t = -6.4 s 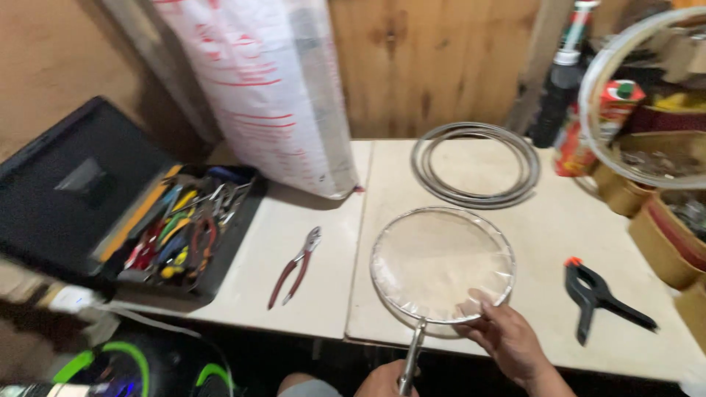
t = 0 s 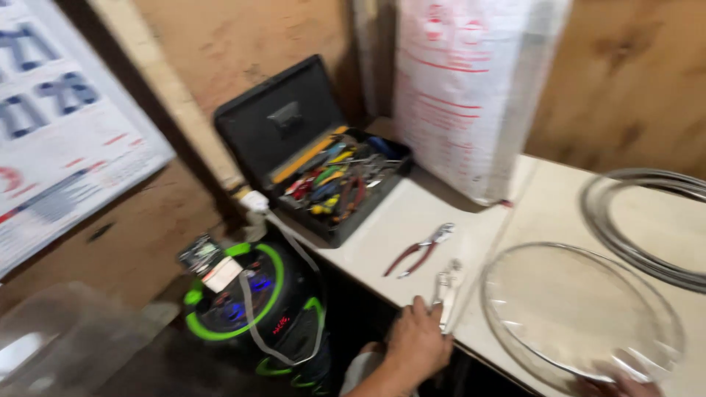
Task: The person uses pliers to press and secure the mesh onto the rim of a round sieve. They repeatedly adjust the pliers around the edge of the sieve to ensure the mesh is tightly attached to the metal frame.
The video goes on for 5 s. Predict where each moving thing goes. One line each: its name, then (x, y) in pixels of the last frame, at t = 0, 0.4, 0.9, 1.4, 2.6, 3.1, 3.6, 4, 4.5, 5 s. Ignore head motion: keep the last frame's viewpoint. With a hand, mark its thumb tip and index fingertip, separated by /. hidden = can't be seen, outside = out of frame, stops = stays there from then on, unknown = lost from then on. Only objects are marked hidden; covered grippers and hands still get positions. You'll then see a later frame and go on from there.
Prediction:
round metal-rimmed mesh sieve: (581, 312) (557, 305) (573, 311) (571, 311) (576, 311) (579, 310) (580, 310) (582, 308) stops
silver locking pliers: (447, 296) (434, 316) (327, 282) (389, 283) (500, 387) (502, 385) (514, 391) (516, 393) (522, 394) (526, 396)
left hand: (449, 337)/(437, 310) (414, 344)/(401, 343) (357, 325)/(361, 303) (398, 308)/(421, 287) outside/(502, 386) outside/(506, 385) outside/(519, 388) outside/(518, 387) outside/(526, 394) outside/(529, 392)
right hand: (593, 388)/(601, 373) (596, 371)/(598, 350) (611, 376)/(609, 354) (611, 375)/(610, 355) (614, 374)/(613, 355) (614, 373)/(614, 356) (612, 372)/(612, 356) (609, 372)/(610, 353) stops

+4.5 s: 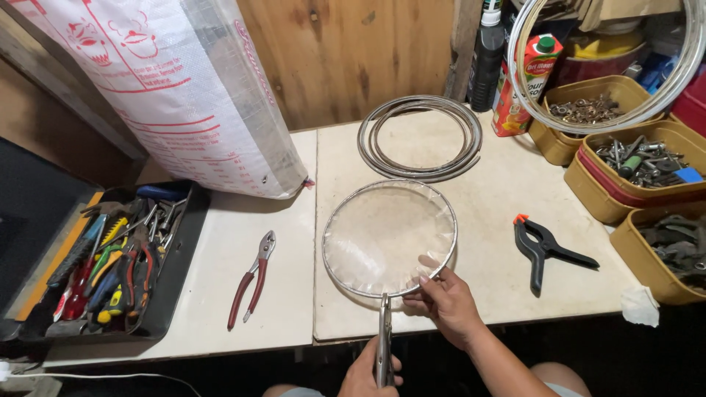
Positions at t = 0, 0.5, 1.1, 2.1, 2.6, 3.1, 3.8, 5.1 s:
round metal-rimmed mesh sieve: (389, 239) (391, 237) (394, 238) (399, 238) stops
silver locking pliers: (385, 337) (388, 337) (367, 333) (377, 334) (381, 332) (386, 331) stops
left hand: (392, 388)/(390, 333) (394, 384)/(391, 330) (366, 382)/(378, 335) (375, 379)/(382, 327) (387, 376)/(388, 327) (396, 377)/(396, 329) (394, 376)/(397, 325) (392, 372)/(396, 327)

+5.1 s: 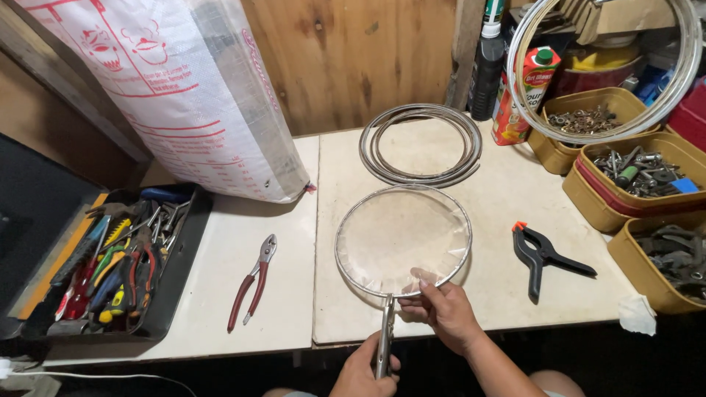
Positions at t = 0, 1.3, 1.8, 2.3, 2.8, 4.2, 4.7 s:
left hand: (390, 378)/(395, 333) (395, 375)/(408, 326) (394, 374)/(407, 327) (385, 374)/(389, 333) (388, 377)/(397, 332) (396, 368)/(400, 330) (389, 360)/(399, 331)
right hand: (422, 284)/(412, 273) (417, 285)/(408, 300) (415, 288)/(403, 286) (426, 284)/(415, 272) (422, 285)/(414, 272) (420, 286)/(407, 276) (429, 283)/(410, 287)

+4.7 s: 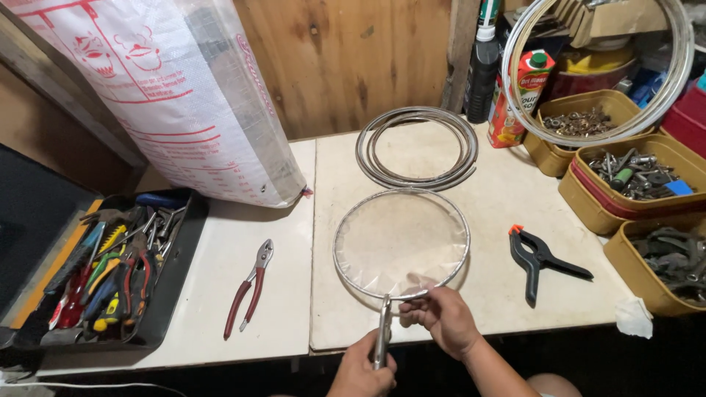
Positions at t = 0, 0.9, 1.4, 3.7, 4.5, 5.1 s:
silver locking pliers: (383, 332) (379, 335) (383, 335) (368, 357) (382, 347) (384, 348)
left hand: (387, 364)/(397, 334) (393, 373)/(390, 335) (392, 366)/(396, 335) (382, 363)/(388, 367) (399, 378)/(390, 343) (399, 396)/(396, 350)
right hand: (427, 286)/(408, 290) (422, 285)/(411, 274) stops

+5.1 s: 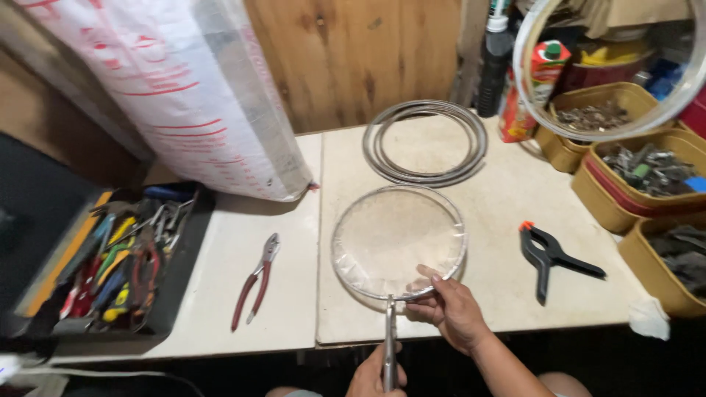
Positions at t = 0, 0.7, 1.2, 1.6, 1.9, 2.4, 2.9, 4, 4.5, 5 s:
left hand: (404, 391)/(402, 345) (392, 386)/(390, 367) (389, 394)/(397, 369) (396, 395)/(399, 347) (397, 395)/(397, 348) (397, 391)/(395, 342) (399, 391)/(401, 347) (404, 389)/(406, 347) stops
right hand: (435, 276)/(419, 268) (446, 266)/(430, 266) (428, 301)/(425, 281) (438, 282)/(425, 273) (431, 283)/(420, 272) stops

